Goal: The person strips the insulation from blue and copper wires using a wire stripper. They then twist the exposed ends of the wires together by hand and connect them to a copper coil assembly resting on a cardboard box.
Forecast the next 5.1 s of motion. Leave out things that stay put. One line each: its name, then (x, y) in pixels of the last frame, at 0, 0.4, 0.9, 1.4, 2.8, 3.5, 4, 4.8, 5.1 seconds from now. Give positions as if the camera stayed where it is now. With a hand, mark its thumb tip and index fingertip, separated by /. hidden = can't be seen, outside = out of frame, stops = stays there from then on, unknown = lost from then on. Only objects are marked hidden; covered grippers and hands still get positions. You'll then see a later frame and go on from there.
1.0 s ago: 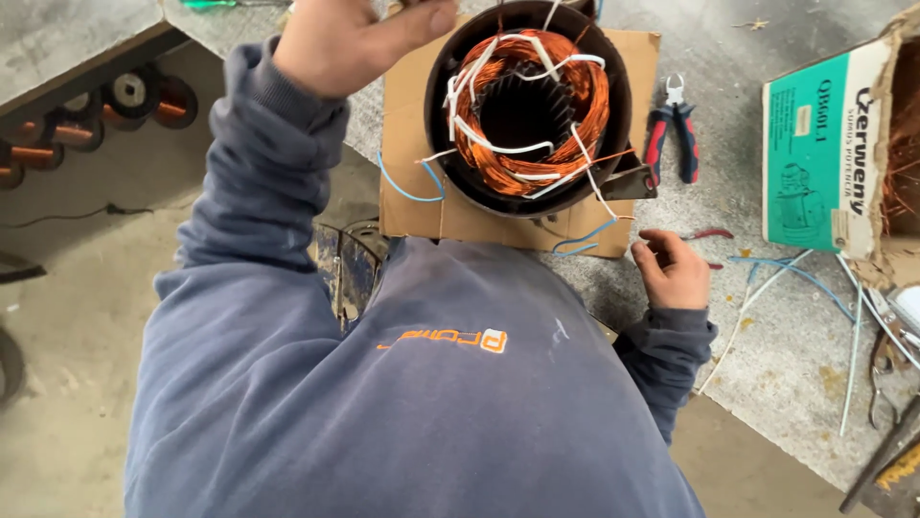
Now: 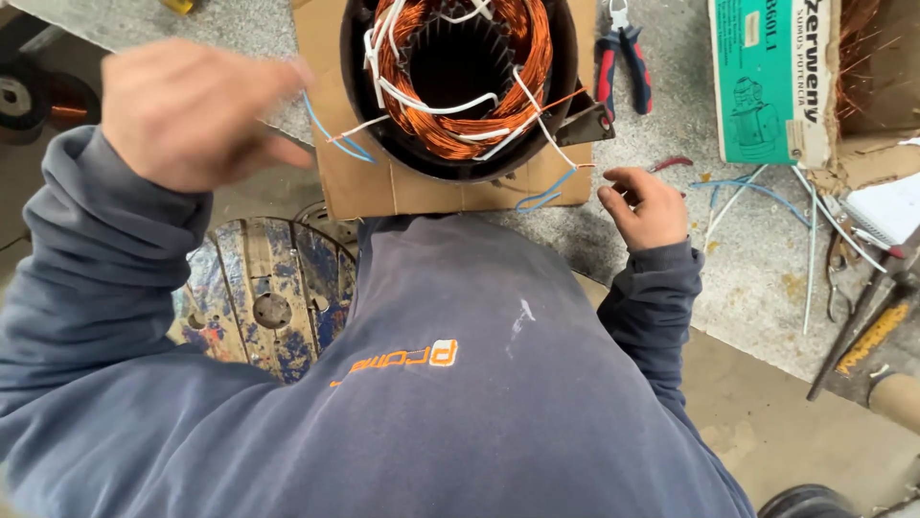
motor stator with copper coils: (460, 72) (460, 72) (460, 72) outside outside outside outside outside outside
red and dark blue cutting pliers: (622, 55) (622, 55) (673, 50) (647, 201) outside hidden hidden outside outside
flat brown cardboard sheet: (448, 108) (448, 108) (448, 108) (448, 108) outside outside outside outside outside
left hand: (306, 138)/(302, 97) (348, 36)/(349, 13) outside outside outside outside outside outside outside
right hand: (602, 192)/(609, 176) (629, 129)/(649, 106) (643, 71)/(677, 44) (605, 211)/(600, 195) (375, 21)/(405, 35) outside outside (512, 86)/(524, 83) (512, 15)/(523, 11)

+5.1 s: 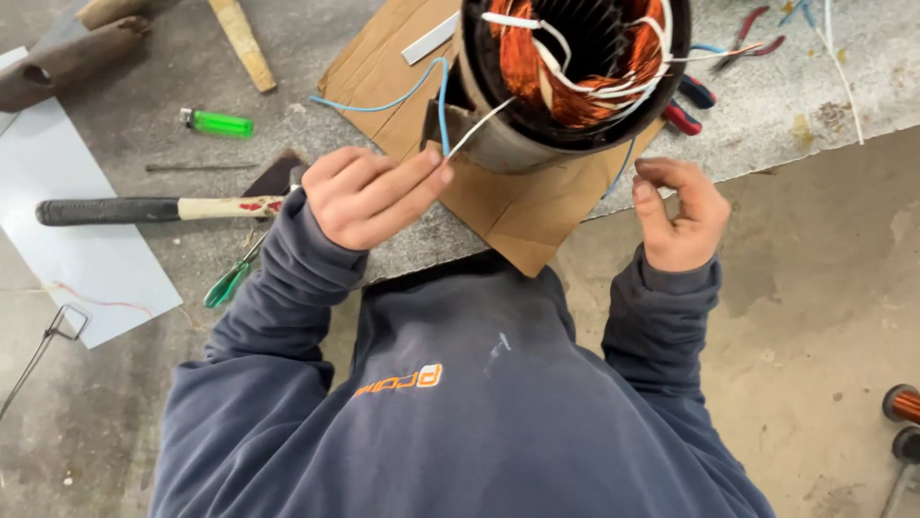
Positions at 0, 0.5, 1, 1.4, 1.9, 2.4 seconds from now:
left hand: (412, 178)/(442, 164) (405, 173)/(426, 208) (467, 206)/(489, 203) (524, 195)/(533, 215) (528, 222)/(518, 228) (524, 237)/(522, 262)
right hand: (640, 183)/(647, 172) (563, 135)/(591, 92) (505, 226)/(519, 225) (496, 254)/(499, 255) (545, 248)/(552, 243) (545, 186)/(523, 209)

